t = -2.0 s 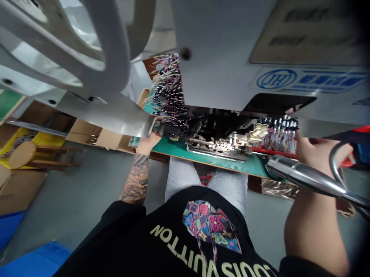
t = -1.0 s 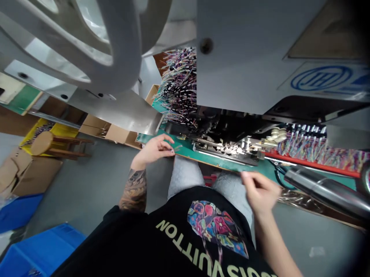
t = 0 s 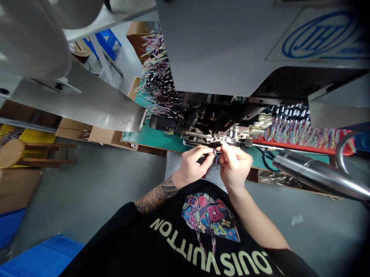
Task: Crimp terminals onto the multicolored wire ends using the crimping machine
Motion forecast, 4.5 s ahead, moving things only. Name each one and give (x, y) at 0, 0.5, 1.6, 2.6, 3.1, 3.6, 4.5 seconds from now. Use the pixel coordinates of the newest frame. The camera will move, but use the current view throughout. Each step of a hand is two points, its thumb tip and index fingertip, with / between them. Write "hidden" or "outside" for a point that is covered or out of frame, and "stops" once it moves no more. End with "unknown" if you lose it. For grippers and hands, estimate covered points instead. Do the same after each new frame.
right hand: (223, 144)/(219, 159) (219, 140)/(216, 152) (216, 142)/(213, 151) (216, 141)/(214, 155) (220, 140)/(219, 157) (218, 141)/(214, 152) (221, 138)/(217, 147)

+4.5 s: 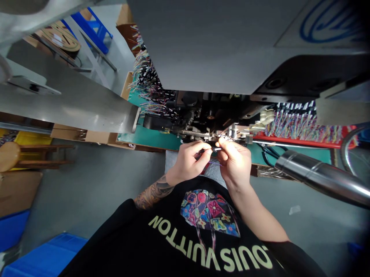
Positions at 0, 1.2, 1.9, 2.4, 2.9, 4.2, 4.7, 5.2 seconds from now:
short black cable with multicolored wires: (214, 150) (291, 142) hidden hidden hidden hidden hidden hidden
short black cable with multicolored wires: hidden hidden hidden hidden (164, 139) (202, 159) (210, 159) (212, 152)
left hand: (212, 150)/(215, 155) (156, 132)/(156, 131) (156, 121)/(159, 113) (157, 129)/(160, 118) (163, 141)/(163, 143) (200, 162)/(198, 163) (206, 161)/(209, 163) (208, 153)/(208, 154)
right hand: (219, 136)/(215, 146) (290, 138)/(295, 148) unknown

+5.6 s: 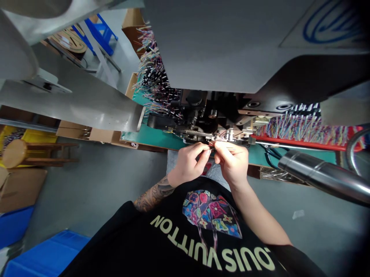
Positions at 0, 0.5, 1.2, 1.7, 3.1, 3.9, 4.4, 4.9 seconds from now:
short black cable with multicolored wires: (212, 148) (216, 148) (214, 151) (215, 148) (216, 147) (215, 153) (220, 148) (220, 148)
left hand: (209, 150)/(211, 153) (211, 149)/(213, 150) (210, 153)/(209, 160) (210, 149)/(211, 153) (213, 149)/(216, 154) (214, 155)/(210, 163) (216, 150)/(215, 157) (215, 149)/(215, 154)
right hand: (214, 142)/(210, 148) (221, 138)/(218, 151) (215, 147)/(213, 151) (222, 140)/(222, 155) (221, 138)/(219, 148) (216, 147)/(216, 151) (223, 141)/(224, 153) (224, 139)/(226, 155)

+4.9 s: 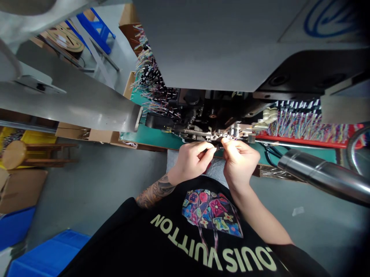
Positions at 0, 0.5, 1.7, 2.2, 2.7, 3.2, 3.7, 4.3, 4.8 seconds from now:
short black cable with multicolored wires: (219, 148) (216, 151) (296, 129) hidden hidden hidden hidden hidden hidden
short black cable with multicolored wires: hidden hidden hidden (170, 141) (195, 161) (214, 157) (215, 150) stops
left hand: (214, 148)/(214, 153) (211, 153)/(212, 157) (163, 128)/(165, 128) (167, 141)/(166, 144) (192, 162)/(189, 164) (211, 159)/(212, 157) (211, 151)/(212, 155) stops
right hand: (223, 138)/(226, 154) (220, 144)/(219, 149) (291, 126)/(294, 135) (271, 114)/(275, 119) unknown

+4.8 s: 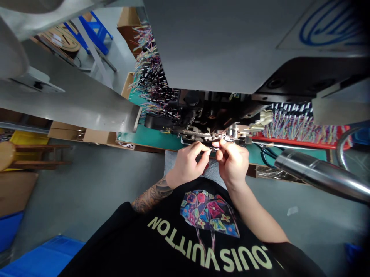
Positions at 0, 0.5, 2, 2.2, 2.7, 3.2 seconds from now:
right hand: (220, 139)/(217, 152) (218, 139)/(215, 154) (220, 139)/(219, 154) (220, 138)/(218, 154) (211, 147)/(211, 152) (221, 137)/(219, 153)

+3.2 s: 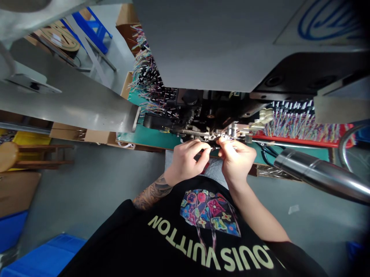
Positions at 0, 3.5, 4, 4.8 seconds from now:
short black cable with multicolored wires: hidden hidden (188, 163) (211, 158)
left hand: (208, 148)/(214, 153) (162, 136)/(158, 134) (183, 166)/(181, 167) (205, 159)/(204, 164)

